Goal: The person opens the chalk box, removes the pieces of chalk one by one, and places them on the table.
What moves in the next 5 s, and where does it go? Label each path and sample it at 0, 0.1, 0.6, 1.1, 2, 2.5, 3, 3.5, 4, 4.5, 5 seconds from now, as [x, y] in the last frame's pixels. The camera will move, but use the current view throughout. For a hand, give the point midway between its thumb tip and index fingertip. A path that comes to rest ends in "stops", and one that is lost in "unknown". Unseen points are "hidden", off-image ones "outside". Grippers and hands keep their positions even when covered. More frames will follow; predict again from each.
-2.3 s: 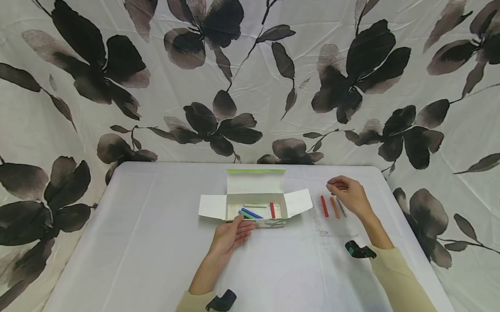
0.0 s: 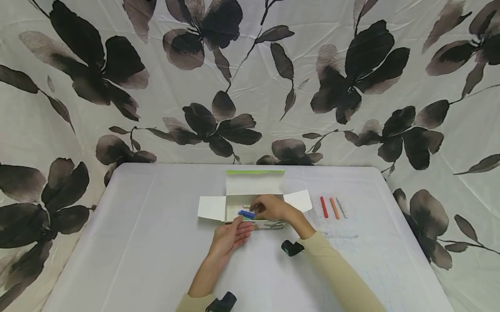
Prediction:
dark blue chalk: [249, 214] [250, 212] [258, 204] [272, 192] [314, 178] [331, 183] [344, 196] [346, 208] stops
right hand: [246, 213] [247, 212] [253, 207] [266, 197] [306, 181] [323, 187] [336, 198] [340, 209] [339, 203] [325, 188] [306, 181]

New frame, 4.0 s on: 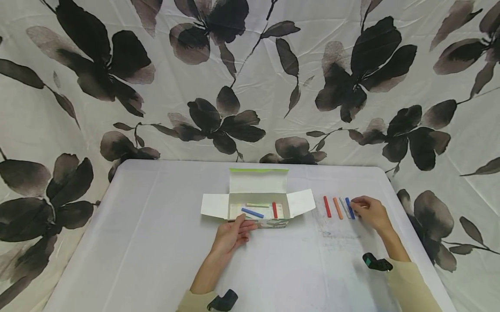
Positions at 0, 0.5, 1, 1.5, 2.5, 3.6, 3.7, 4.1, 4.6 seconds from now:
light blue chalk: [252, 212] [252, 212] [252, 212] [252, 212] [252, 212] [247, 210] [249, 208] [262, 201] [283, 188]
right hand: [343, 202] [329, 187] [309, 179] [285, 184] [250, 205] [247, 211] [247, 210] [258, 203] [280, 193]

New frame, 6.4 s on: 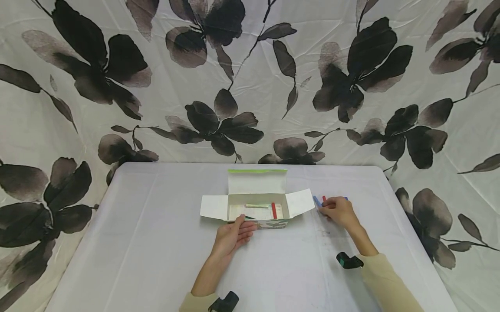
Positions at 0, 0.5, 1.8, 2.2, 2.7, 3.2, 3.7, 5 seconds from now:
black chalk: [250, 218] [250, 218] [250, 218] [250, 218] [250, 218] [250, 218] [250, 217] [285, 193]
right hand: [313, 207] [310, 208] [291, 182] [267, 194] [248, 210] [246, 215] [245, 217] [280, 196]

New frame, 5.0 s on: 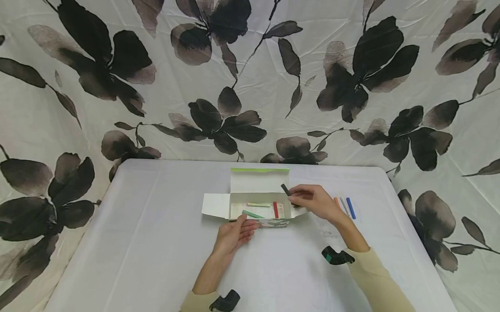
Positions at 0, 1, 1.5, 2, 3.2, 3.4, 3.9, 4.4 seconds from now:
black chalk: [287, 192] [326, 207] [330, 226] [327, 230] stops
right hand: [282, 195] [319, 208] [321, 226] [320, 231] [314, 190] [305, 187] [280, 190] [261, 198]

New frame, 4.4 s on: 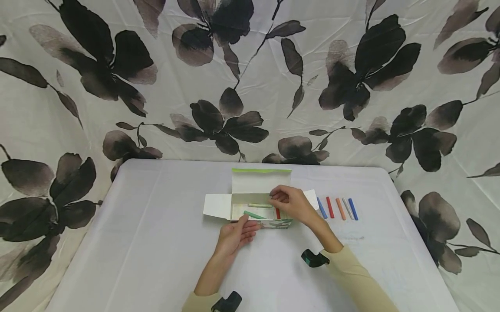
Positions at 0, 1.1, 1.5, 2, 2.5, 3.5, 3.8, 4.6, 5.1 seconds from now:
green chalk: [254, 215] [254, 215] [253, 216] [256, 207] [269, 199] [306, 194] [320, 197] [342, 219] [342, 232]
right hand: [262, 198] [243, 213] [246, 215] [250, 208] [261, 199] [297, 192] [311, 194] [332, 215] [332, 229]

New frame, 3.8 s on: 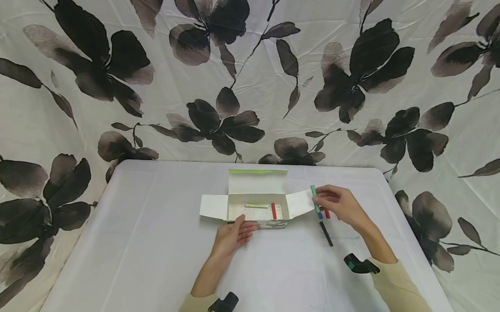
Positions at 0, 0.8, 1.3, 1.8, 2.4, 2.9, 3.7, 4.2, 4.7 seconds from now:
green chalk: [316, 198] [338, 220] [337, 232] stops
right hand: [307, 195] [328, 216] [327, 229] [328, 225] [327, 205] [315, 192] [273, 193] [262, 202] [265, 209]

